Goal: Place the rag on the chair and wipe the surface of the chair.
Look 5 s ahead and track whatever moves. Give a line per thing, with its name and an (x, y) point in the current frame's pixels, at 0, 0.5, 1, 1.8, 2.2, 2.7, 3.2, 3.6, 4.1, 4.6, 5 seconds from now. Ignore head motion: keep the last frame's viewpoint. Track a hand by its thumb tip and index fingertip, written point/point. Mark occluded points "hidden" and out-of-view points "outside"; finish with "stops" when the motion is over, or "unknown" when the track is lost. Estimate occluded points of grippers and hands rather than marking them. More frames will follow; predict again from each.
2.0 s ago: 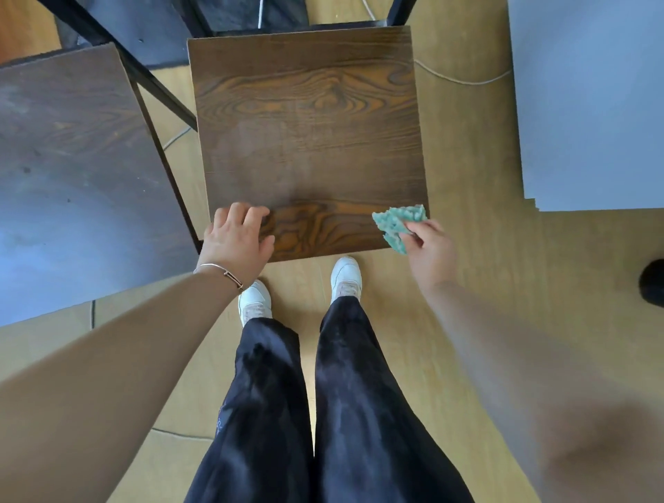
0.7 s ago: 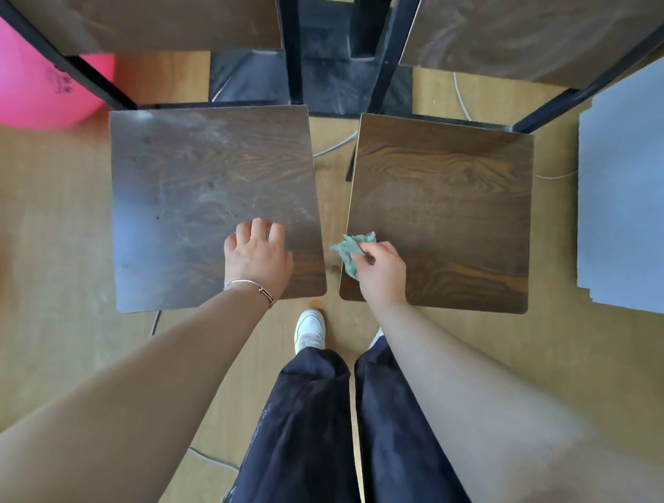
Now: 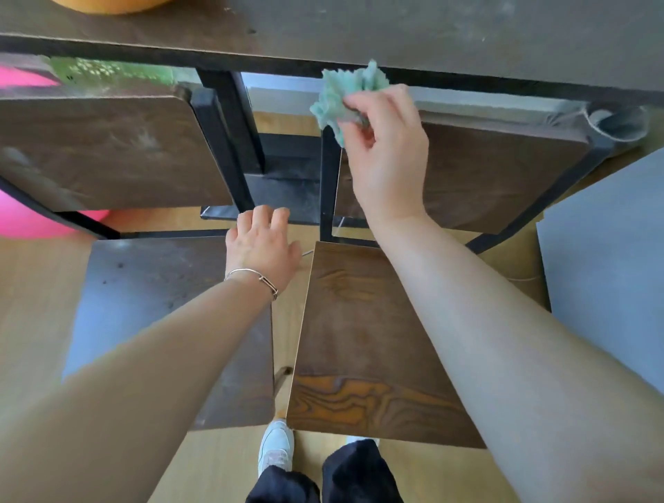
green cleaning rag: (345, 97) (315, 213) (314, 202) (334, 209) (377, 127) (377, 182) (392, 217) (457, 143) (434, 193) (449, 232) (538, 152)
left hand: (294, 238)/(283, 210) (269, 274)/(260, 255) (263, 283)/(252, 263) (296, 220)/(286, 193) (316, 193)/(299, 162) (336, 176)/(309, 140) (347, 184)/(315, 151) (385, 191)/(362, 156) (404, 208)/(387, 171) (418, 219)/(401, 183) (441, 215)/(425, 178)
right hand: (348, 119)/(353, 109) (319, 227)/(321, 223) (319, 214)/(318, 207) (340, 224)/(342, 221) (382, 143)/(385, 136) (383, 196)/(382, 191) (400, 234)/(400, 222) (466, 154)/(463, 149) (444, 209)/(442, 204) (458, 239)/(455, 234) (545, 166)/(540, 164)

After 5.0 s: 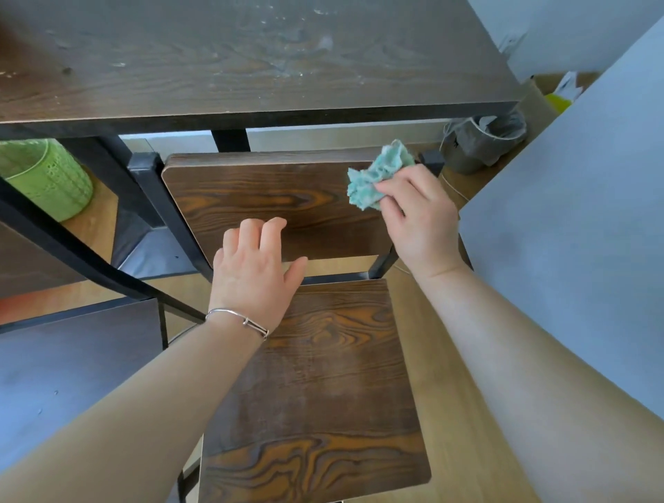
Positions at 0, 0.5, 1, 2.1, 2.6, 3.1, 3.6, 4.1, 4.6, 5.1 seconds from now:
green cleaning rag: (378, 175) (396, 188) (277, 215) (271, 203) (260, 265) (347, 207) (422, 162) (384, 257) (369, 281) (380, 352)
left hand: (301, 254)/(278, 218) (283, 274)/(261, 239) (243, 274)/(217, 243) (187, 301)/(160, 272) (196, 298)/(170, 268) (244, 292)/(223, 259) (309, 276)/(288, 242) (331, 291)/(314, 263) (305, 308)/(288, 284) (311, 376)/(296, 347)
right hand: (386, 189)/(385, 187) (403, 200)/(402, 195) (285, 231)/(288, 224) (279, 214)/(281, 210) (275, 275)/(273, 275) (363, 219)/(363, 218) (437, 177)/(437, 169) (395, 268)/(391, 265) (376, 285)/(377, 281) (394, 365)/(391, 361)

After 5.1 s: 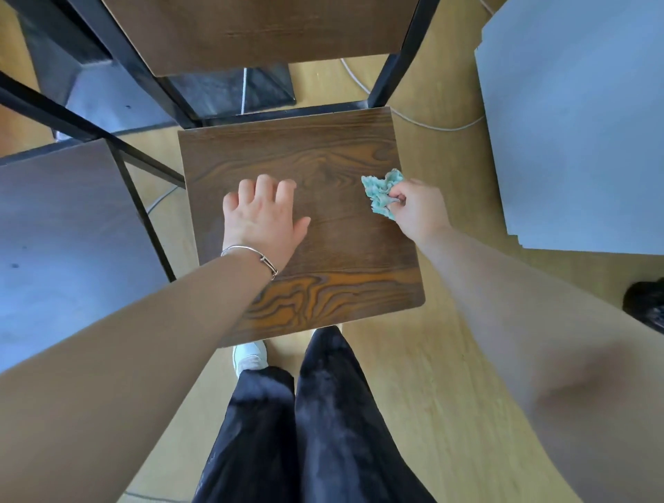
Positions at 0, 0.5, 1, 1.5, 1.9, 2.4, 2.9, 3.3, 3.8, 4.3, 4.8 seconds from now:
green cleaning rag: (381, 193) (341, 265) (284, 313) (296, 239) (314, 229) (312, 217) (320, 129) outside outside outside outside
left hand: (305, 214)/(286, 184) (277, 288)/(262, 255) (232, 323)/(215, 292) (228, 307)/(206, 280) (254, 274)/(232, 245) (254, 256)/(233, 228) (235, 151)/(189, 91) outside outside outside outside
right hand: (395, 205)/(393, 202) (351, 274)/(351, 270) (300, 323)/(297, 322) (308, 246)/(309, 235) (323, 234)/(326, 214) (311, 219)/(323, 208) (303, 131)/(324, 107) outside outside outside outside

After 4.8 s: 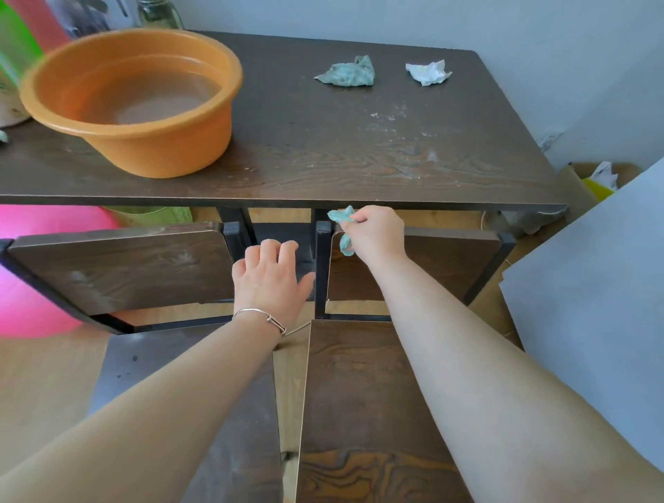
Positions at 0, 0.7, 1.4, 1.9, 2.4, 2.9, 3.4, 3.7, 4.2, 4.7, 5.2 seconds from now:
green cleaning rag: (343, 225) (348, 221) (514, 232) (493, 226) (329, 214) (319, 238) (325, 287) (315, 299) (319, 251) (308, 310) (334, 320)
left hand: (311, 267)/(291, 237) (313, 273)/(295, 243) (410, 222)/(392, 193) (387, 230)/(370, 204) (317, 274)/(298, 246) (304, 298)/(286, 272) (301, 326)/(284, 304) (306, 338)/(290, 317) (298, 324)/(282, 302) (286, 344)/(271, 325) (301, 347)/(285, 329)
right hand: (346, 216)/(352, 214) (348, 219)/(357, 212) (514, 226)/(522, 221) (500, 222)/(502, 220) (330, 219)/(335, 215) (324, 258)/(330, 245) (334, 300)/(334, 295) (322, 308)/(322, 307) (325, 264)/(327, 257) (315, 321)/(314, 319) (342, 324)/(340, 321)

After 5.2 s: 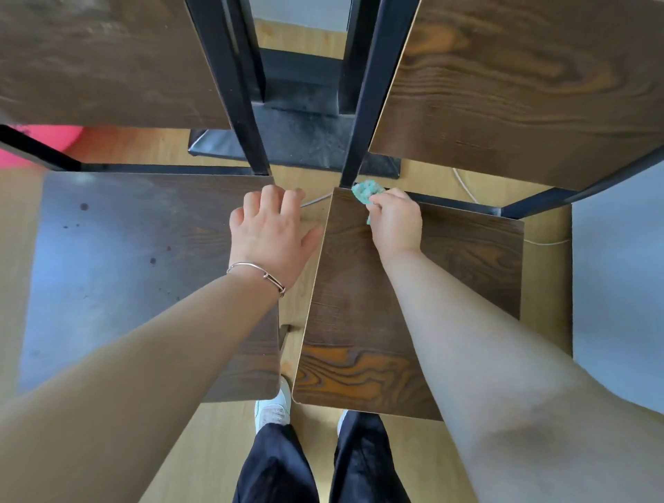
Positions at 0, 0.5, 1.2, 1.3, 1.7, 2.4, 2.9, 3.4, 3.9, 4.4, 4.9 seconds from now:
green cleaning rag: (366, 193) (462, 259) (412, 256) (395, 288) (489, 268) (360, 371) (497, 388) (399, 378) (276, 388) (462, 272) (460, 268)
left hand: (317, 223)/(295, 193) (392, 245)/(374, 212) (384, 250)/(364, 223) (377, 263)/(358, 235) (368, 297)/(350, 268) (331, 342)/(317, 309) (315, 363)/(304, 328) (298, 372)/(285, 337) (268, 370)/(251, 336) (354, 338)/(334, 302) (418, 296)/(396, 264)
right hand: (378, 200)/(375, 195) (468, 267)/(469, 259) (421, 273)/(416, 264) (410, 304)/(404, 299) (497, 278)/(494, 270) (375, 386)/(369, 379) (491, 401)/(492, 393) (397, 393)/(398, 383) (280, 403)/(279, 395) (468, 285)/(469, 270) (473, 283)/(475, 259)

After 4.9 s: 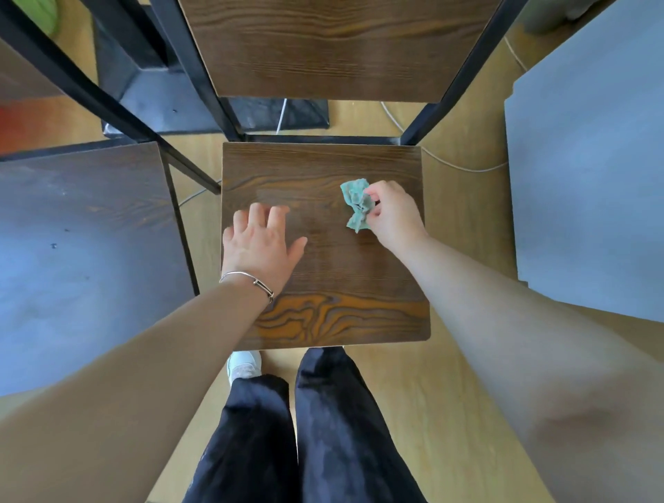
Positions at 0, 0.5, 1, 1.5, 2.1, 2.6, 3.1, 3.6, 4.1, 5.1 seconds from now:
green cleaning rag: (357, 202) (349, 198) (359, 166) (359, 173) (373, 126) (372, 132) (367, 136) (305, 134) (252, 133) (318, 163)
left hand: (302, 233)/(280, 207) (310, 226)/(290, 200) (315, 212)/(296, 186) (311, 214)/(292, 191) (315, 207)/(297, 184) (323, 189)/(306, 166) (318, 190)/(302, 168) (292, 197)/(273, 176) (244, 197)/(224, 175) (255, 211)/(236, 188)
right hand: (369, 214)/(369, 191) (344, 197)/(348, 182) (360, 179)/(361, 149) (358, 172)/(369, 158) (374, 129)/(383, 119) (373, 139)/(378, 127) (369, 145)/(368, 132) (308, 148)/(304, 133) (253, 135)/(249, 131) (320, 172)/(324, 165)

